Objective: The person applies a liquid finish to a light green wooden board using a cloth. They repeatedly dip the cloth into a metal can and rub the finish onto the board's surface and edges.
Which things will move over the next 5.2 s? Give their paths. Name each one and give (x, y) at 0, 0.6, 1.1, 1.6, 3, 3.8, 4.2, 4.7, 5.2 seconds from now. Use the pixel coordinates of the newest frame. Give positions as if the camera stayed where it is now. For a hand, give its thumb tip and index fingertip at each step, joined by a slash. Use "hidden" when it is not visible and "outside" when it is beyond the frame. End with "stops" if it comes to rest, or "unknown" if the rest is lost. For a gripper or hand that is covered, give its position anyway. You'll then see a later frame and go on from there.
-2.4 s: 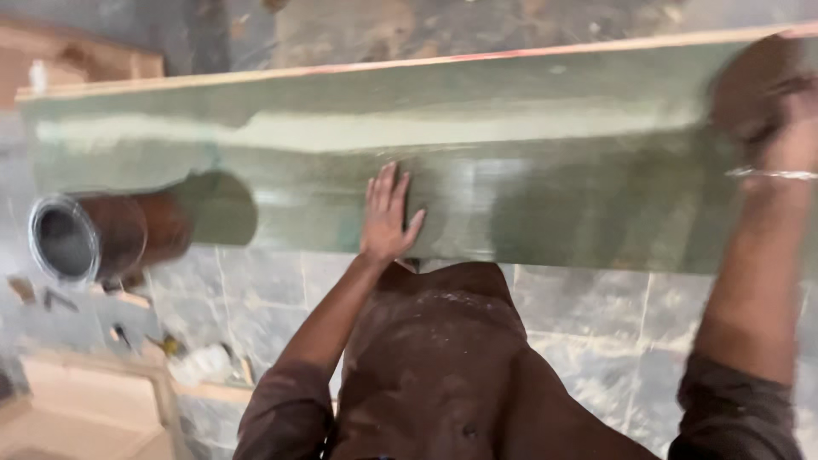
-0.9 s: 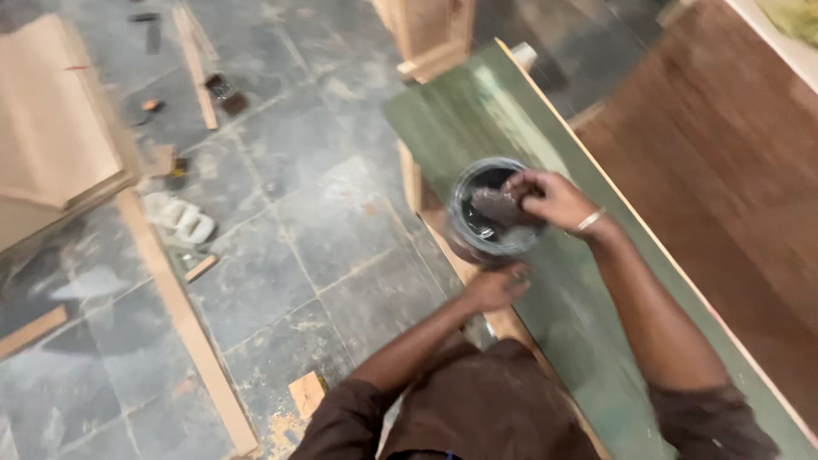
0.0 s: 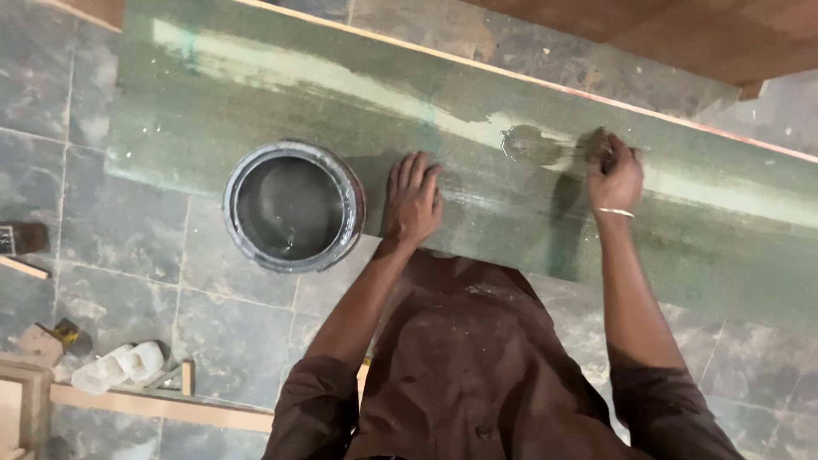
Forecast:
wadded brown cloth: (601, 153) (259, 72) (217, 82) (710, 185) (599, 148) (391, 80) (287, 46) (127, 81) (441, 101)
left hand: (435, 188)/(434, 164) (433, 196)/(423, 169) (431, 198)/(425, 173) (577, 210)/(584, 187) (527, 196)/(512, 166) (440, 159)/(423, 153) (417, 144)/(390, 119) (422, 153)/(405, 144) (427, 157)/(409, 140)
right hand: (584, 158)/(598, 133) (278, 99)/(243, 77) (248, 100)/(205, 95) (687, 208)/(705, 170) (594, 171)/(581, 146) (158, 60)/(133, 60) (297, 57)/(296, 51) (148, 70)/(131, 77) (460, 125)/(429, 107)

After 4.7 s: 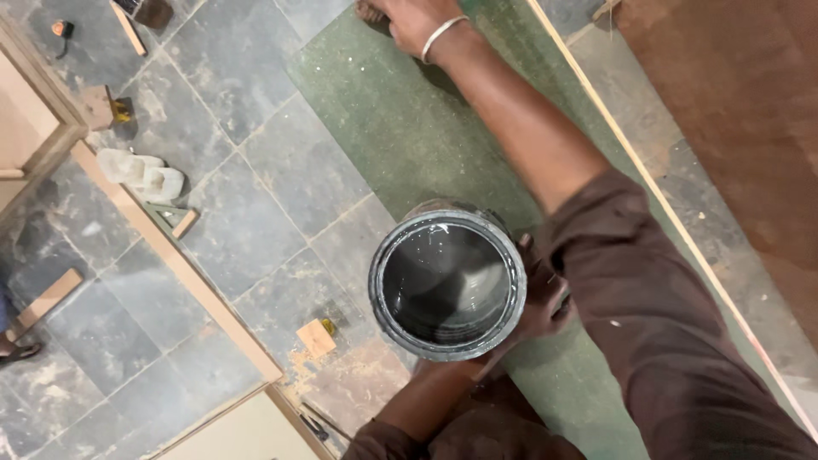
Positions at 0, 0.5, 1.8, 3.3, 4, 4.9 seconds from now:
wadded brown cloth: (372, 13) (632, 267) outside (379, 50) outside outside
left hand: (572, 297)/(565, 276) (575, 306)/(576, 282) (659, 426)/(678, 402) (543, 287)/(533, 251) (681, 439)/(713, 418) outside
right hand: (398, 18)/(377, 10) (626, 298)/(617, 265) outside (405, 80)/(360, 60) outside outside

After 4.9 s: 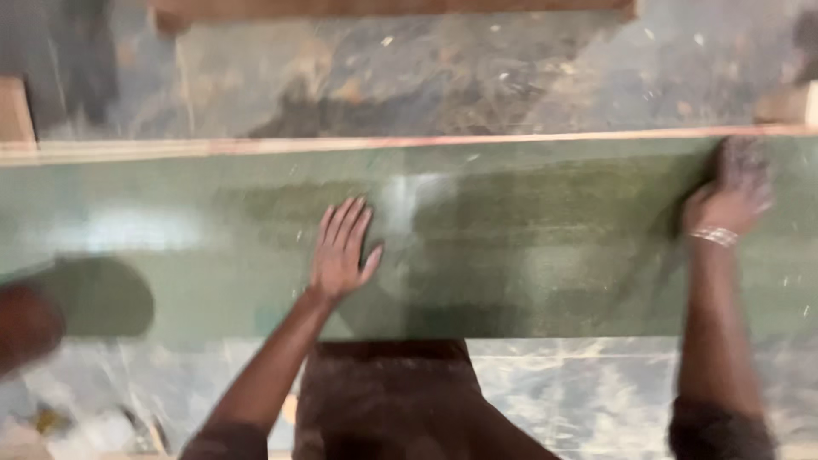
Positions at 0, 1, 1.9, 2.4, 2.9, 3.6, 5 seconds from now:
open metal can: (19, 330) (19, 330) (19, 330) (19, 330) (19, 330) (19, 330) outside
wadded brown cloth: (741, 158) outside (161, 195) (622, 163) (780, 179) (559, 316) outside
left hand: (388, 247)/(376, 208) (31, 303)/outside (101, 284)/(86, 263) (415, 271)/(416, 245) (489, 282)/(482, 247) (409, 339)/(409, 320) outside
right hand: (711, 187)/(737, 135) outside (174, 228)/(140, 205) (609, 183)/(624, 146) (754, 191)/(775, 175) (541, 342)/(548, 309) outside

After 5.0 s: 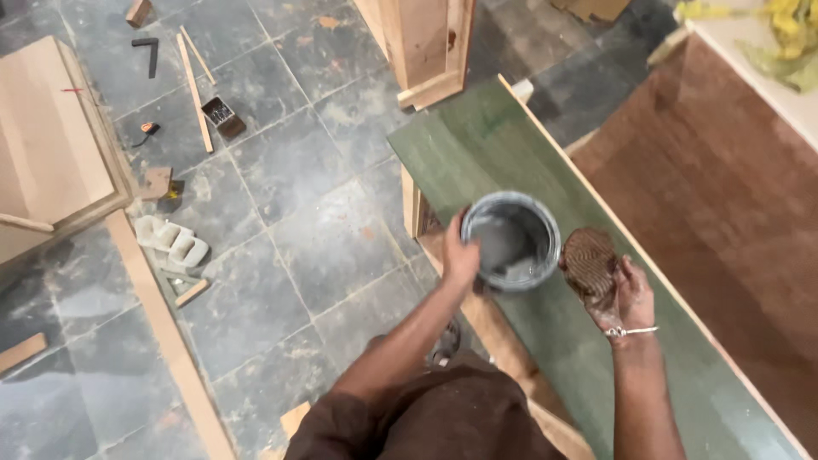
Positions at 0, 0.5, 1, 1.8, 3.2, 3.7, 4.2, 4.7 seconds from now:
open metal can: (507, 243) (463, 193) (349, 83) outside outside stops
wadded brown cloth: (589, 263) (488, 156) (346, 73) outside outside outside outside outside
left hand: (478, 242)/(471, 209) (425, 173)/(434, 139) (311, 63)/(319, 28) outside outside outside outside outside
right hand: (623, 264)/(600, 249) (501, 162)/(493, 134) (347, 80)/(350, 79) outside outside outside outside outside

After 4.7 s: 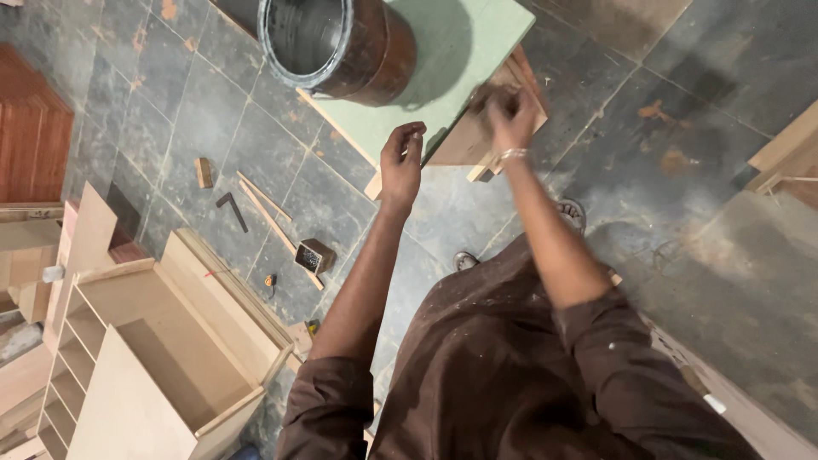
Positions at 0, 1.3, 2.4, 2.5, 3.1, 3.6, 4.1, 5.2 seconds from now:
wadded brown cloth: (495, 107) (503, 94) (483, 68) (518, 3) (345, 163) (334, 72) outside (549, 23)
left hand: (416, 133)/(421, 125) (458, 99)/(459, 93) (348, 199)/(354, 192) (351, 199)/(357, 191) (326, 184)/(332, 174) (356, 139)/(360, 128) (399, 87)/(399, 79) (463, 3)/(458, 4)
right hand: (490, 104)/(502, 93) (508, 74)/(524, 69) (494, 91)/(472, 68) (532, 42)/(505, 10) (364, 173)/(341, 147) (349, 41)/(344, 37) outside (535, 11)/(516, 22)

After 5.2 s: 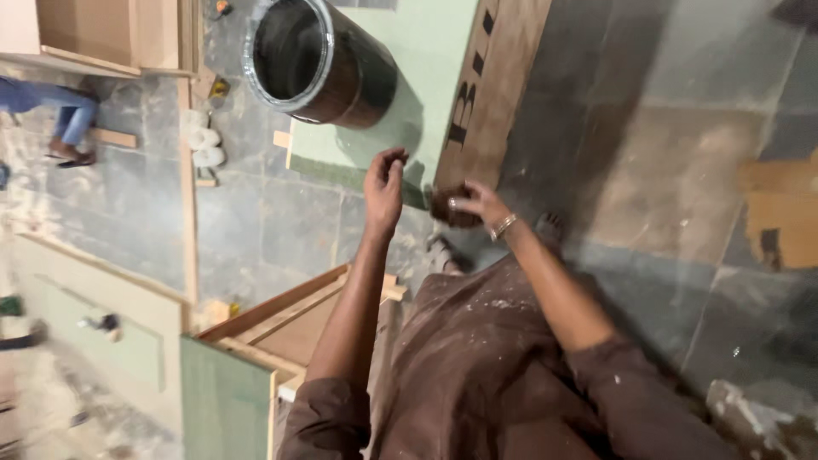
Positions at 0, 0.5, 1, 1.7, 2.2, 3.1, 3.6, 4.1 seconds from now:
wadded brown cloth: (454, 207) (446, 216) (485, 41) outside outside outside outside outside
left hand: (395, 162)/(399, 153) (420, 144)/(421, 132) (430, 108)/(428, 95) outside outside outside outside outside
right hand: (454, 195)/(453, 178) (445, 210)/(446, 194) (479, 52)/(488, 39) outside outside outside outside outside

